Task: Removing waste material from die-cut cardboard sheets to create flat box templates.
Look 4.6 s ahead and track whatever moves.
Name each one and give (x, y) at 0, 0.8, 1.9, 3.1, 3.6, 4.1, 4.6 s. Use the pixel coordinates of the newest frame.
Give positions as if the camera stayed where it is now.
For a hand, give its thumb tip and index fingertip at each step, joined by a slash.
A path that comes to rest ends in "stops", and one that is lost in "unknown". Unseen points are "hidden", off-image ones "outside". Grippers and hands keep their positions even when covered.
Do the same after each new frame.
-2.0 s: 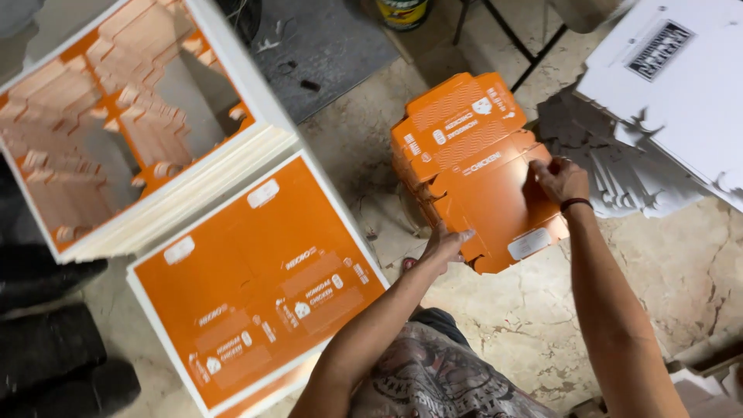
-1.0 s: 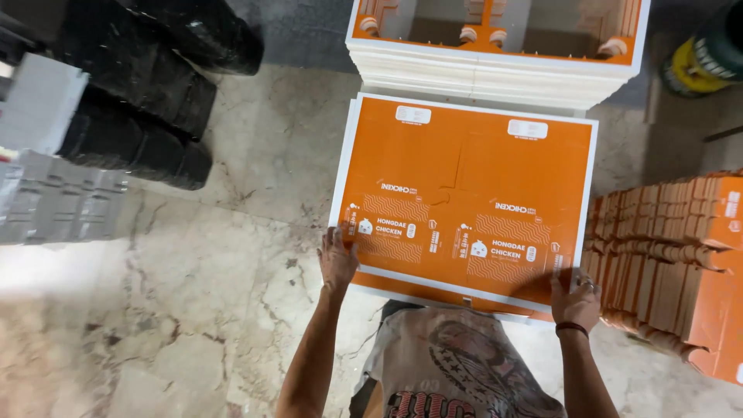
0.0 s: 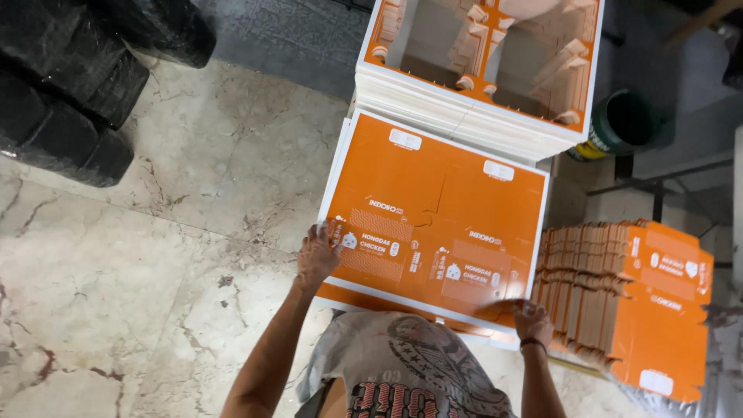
orange printed die-cut sheets: (434, 218) (450, 223) (431, 224) (450, 216) (439, 228) (435, 226) (439, 216)
left hand: (342, 247)/(326, 223) (346, 219)/(332, 212) (346, 143)/(341, 128) (325, 233)/(319, 213) (312, 252)/(295, 230) (306, 286)/(285, 272) (325, 230)/(301, 212)
right hand: (514, 305)/(530, 305) (524, 278)/(526, 281) (520, 230)/(538, 236) (524, 270)/(528, 271) (528, 280)/(536, 284) (513, 292)/(517, 292) (511, 328)/(525, 342)

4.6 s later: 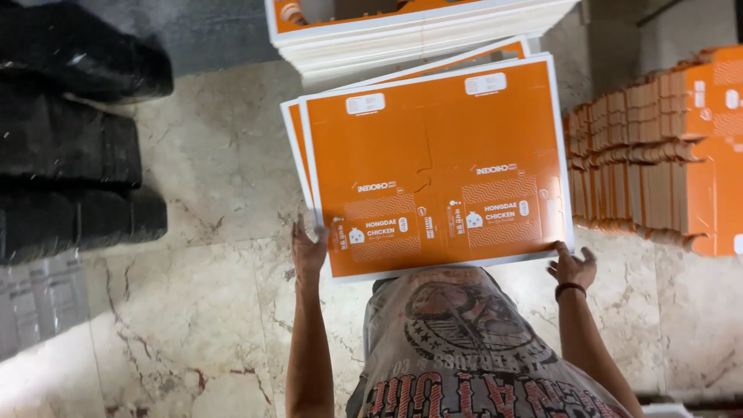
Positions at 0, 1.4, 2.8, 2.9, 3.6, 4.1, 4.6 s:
orange printed die-cut sheets: (434, 167) (455, 165) (480, 166) (503, 164) (493, 167) (487, 175) (484, 184)
orange and white cardboard waste frame: hidden hidden hidden hidden (522, 176) (522, 176) (461, 171)
left hand: (328, 228)/(301, 218) (327, 180)/(312, 166) (552, 195)/(565, 195) (552, 188)/(560, 193) (483, 207)/(510, 213) (482, 210)/(508, 216) (488, 217)/(508, 227)
right hand: (561, 242)/(583, 250) (579, 233)/(585, 233) (602, 261)/(581, 263) (572, 265)/(548, 270) (523, 250)/(538, 251) (537, 241)/(553, 245) (543, 215)/(558, 214)

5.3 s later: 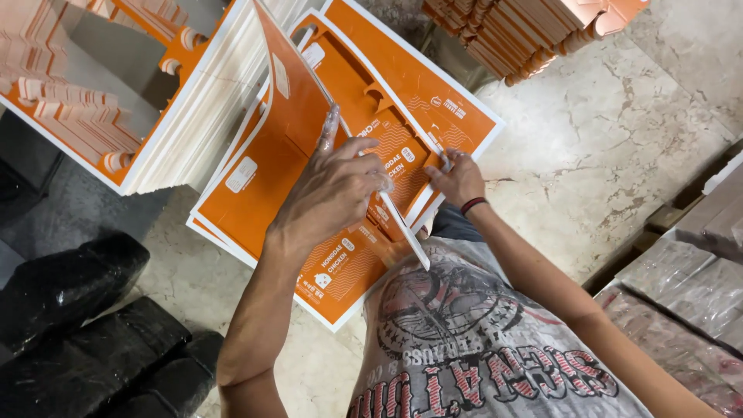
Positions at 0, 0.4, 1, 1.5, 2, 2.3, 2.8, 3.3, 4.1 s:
orange printed die-cut sheets: (302, 192) (294, 190) (281, 199) (275, 201) (301, 184) (311, 159) (302, 141) (316, 120) (300, 213)
flat orange box template: (362, 122) (362, 122) (433, 158) (620, 161) outside outside outside outside outside
left hand: (367, 184)/(384, 189) (344, 193)/(361, 198) (334, 192)/(348, 193) (336, 179)/(366, 181) (372, 161)/(394, 162) (368, 158)/(393, 162) (365, 163)/(389, 162) (364, 159)/(387, 153) (267, 190)/(296, 194)
right hand: (424, 166)/(443, 152) (400, 169)/(406, 159) (476, 174)/(504, 147) (734, 149)/(726, 135) outside outside outside (419, 3)/(421, 22) (408, 241)/(381, 226)

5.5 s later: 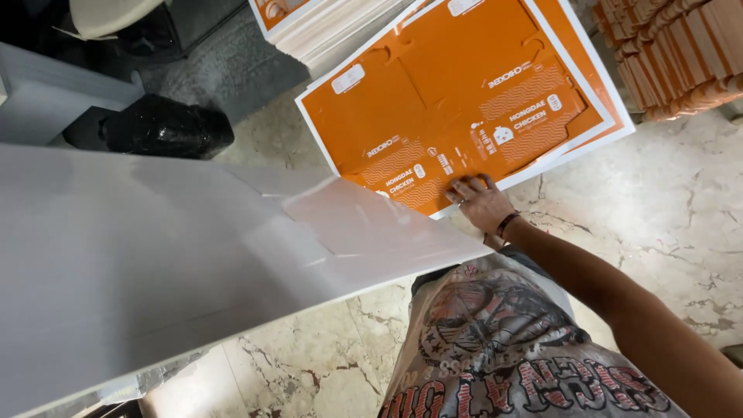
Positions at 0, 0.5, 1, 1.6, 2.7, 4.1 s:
orange printed die-cut sheets: hidden hidden hidden (222, 192) (205, 210) hidden
orange and white cardboard waste frame: (447, 99) (434, 122) (464, 50) (413, 117) (434, 115) (450, 94)
flat orange box template: (381, 130) (365, 149) (374, 65) (349, 143) (376, 139) (385, 128)
right hand: (456, 200)/(452, 195) (427, 183)/(430, 183) (624, 24)/(626, 43) (424, 194)/(422, 186) (397, 237)/(398, 193) outside/(546, 5)

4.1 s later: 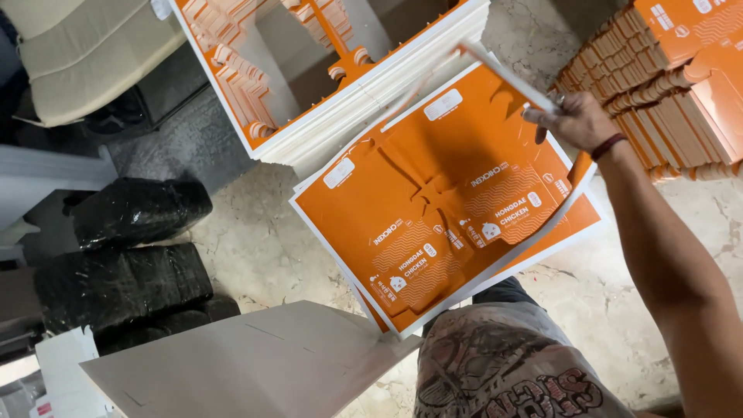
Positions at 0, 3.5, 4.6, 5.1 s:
orange and white cardboard waste frame: (447, 192) outside hidden hidden
flat orange box template: (389, 230) (646, 180) hidden hidden
right hand: (531, 121)/(535, 133) outside unknown

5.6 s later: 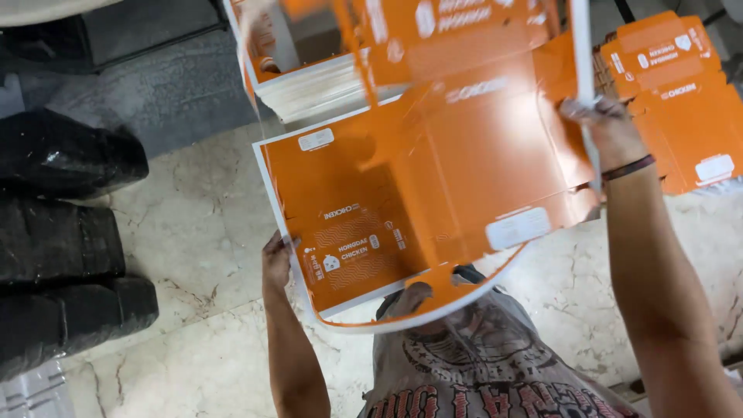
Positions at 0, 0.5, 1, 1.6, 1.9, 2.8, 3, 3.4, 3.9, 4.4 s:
orange printed die-cut sheets: (360, 215) (389, 191) stops
orange and white cardboard waste frame: (401, 145) (405, 185) (406, 181) (409, 183) (403, 174) (414, 173) (400, 187) (407, 185) (423, 176) (412, 161)
flat orange box template: (485, 110) (453, 168) (449, 171) (456, 172) (457, 159) (454, 157) (454, 169) stops
left hand: (303, 239)/(292, 222) (315, 232)/(301, 227) (312, 230)/(310, 237) (264, 237)/(261, 235) (455, 158)/(438, 137) (496, 146)/(475, 111) (486, 149)/(476, 115) (407, 199)/(387, 185) (321, 269)/(323, 275) (225, 218)/(220, 211)
right hand: (569, 111)/(571, 105) (498, 166)/(507, 171) (499, 175)/(510, 174) (511, 167)/(521, 165) (512, 160)/(522, 148) (535, 143)/(532, 152) (536, 194)/(538, 195) (534, 212)/(534, 219) (530, 173)/(536, 176) (617, 66)/(612, 66)

